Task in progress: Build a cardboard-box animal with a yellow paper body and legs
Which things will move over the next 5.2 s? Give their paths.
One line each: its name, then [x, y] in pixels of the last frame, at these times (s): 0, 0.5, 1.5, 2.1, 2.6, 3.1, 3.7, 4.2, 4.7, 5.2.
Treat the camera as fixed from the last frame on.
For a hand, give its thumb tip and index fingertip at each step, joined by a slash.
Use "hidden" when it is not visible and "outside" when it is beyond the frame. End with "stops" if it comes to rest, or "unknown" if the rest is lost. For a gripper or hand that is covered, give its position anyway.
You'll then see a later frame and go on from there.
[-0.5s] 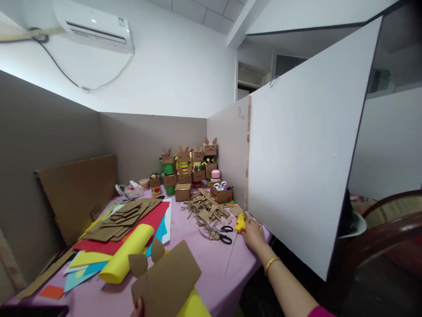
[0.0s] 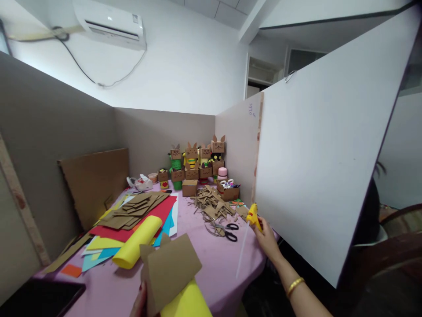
cardboard animal head with yellow body: hidden [153, 275] [132, 280] [135, 281] [154, 261] [209, 243] [209, 248] stops
yellow hot glue gun: [253, 217] [245, 234] [235, 243] [235, 243] [247, 239] [265, 238] [258, 234] [252, 239] [242, 244] [244, 244]
translucent glue stick: [243, 250] [219, 268] [210, 273] [211, 276] [231, 281] [262, 269] [244, 258] [238, 267] [231, 280] [220, 299]
right hand: [251, 222]/[252, 217] [241, 241]/[246, 237] [229, 254]/[236, 246] [228, 254]/[237, 246] [242, 246]/[246, 243] [260, 246]/[265, 237] [252, 242]/[257, 237] [250, 256]/[255, 239] [236, 259]/[247, 240] [236, 259]/[251, 238]

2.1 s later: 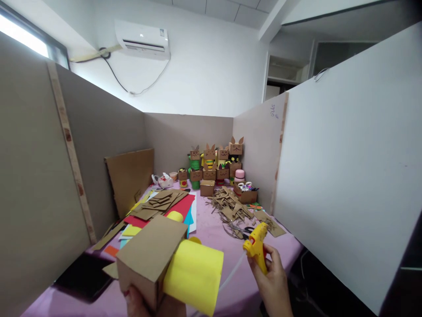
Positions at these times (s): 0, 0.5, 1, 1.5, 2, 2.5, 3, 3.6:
cardboard animal head with yellow body: [168, 263] [181, 249] [228, 241] [228, 246] stops
yellow hot glue gun: [256, 244] [269, 242] [289, 243] [281, 239] [276, 242] [265, 246] [267, 247] [263, 248]
translucent glue stick: [231, 273] [252, 281] [285, 275] [265, 261] [260, 269] [253, 280] [244, 295] [248, 297]
left hand: [129, 281]/[154, 247] [165, 246]/[179, 233] [218, 238]/[225, 239] [219, 248]/[215, 240] unknown
right hand: [249, 253]/[258, 248] [264, 248]/[268, 246] [284, 251]/[289, 243] [274, 246]/[279, 242] [274, 258]/[279, 242] [259, 259]/[270, 243] [259, 260]/[273, 241] [256, 259]/[272, 238]

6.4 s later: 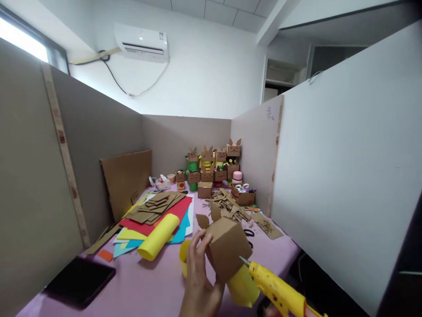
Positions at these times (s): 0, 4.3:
cardboard animal head with yellow body: [231, 256] [225, 248]
left hand: [215, 263]/[210, 238] [251, 265]/[251, 279]

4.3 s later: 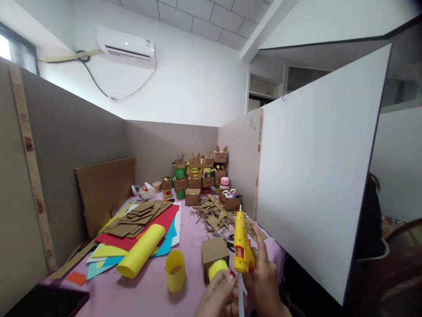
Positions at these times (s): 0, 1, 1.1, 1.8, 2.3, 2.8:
yellow hot glue gun: [241, 243] [233, 236] [232, 236] [232, 234] [230, 236] [227, 236]
translucent glue stick: [241, 293] [228, 290] [227, 292] [227, 270] [227, 268] [224, 264]
left hand: [237, 268]/[237, 283] [225, 244]/[231, 250] [225, 244]/[239, 262] [233, 260]/[228, 279] [233, 262]/[228, 280] [221, 261]/[225, 272]
right hand: [236, 255]/[252, 230] [234, 246]/[246, 219] [236, 243]/[246, 217] [238, 243]/[246, 217] [232, 248]/[246, 219] [232, 247]/[242, 219]

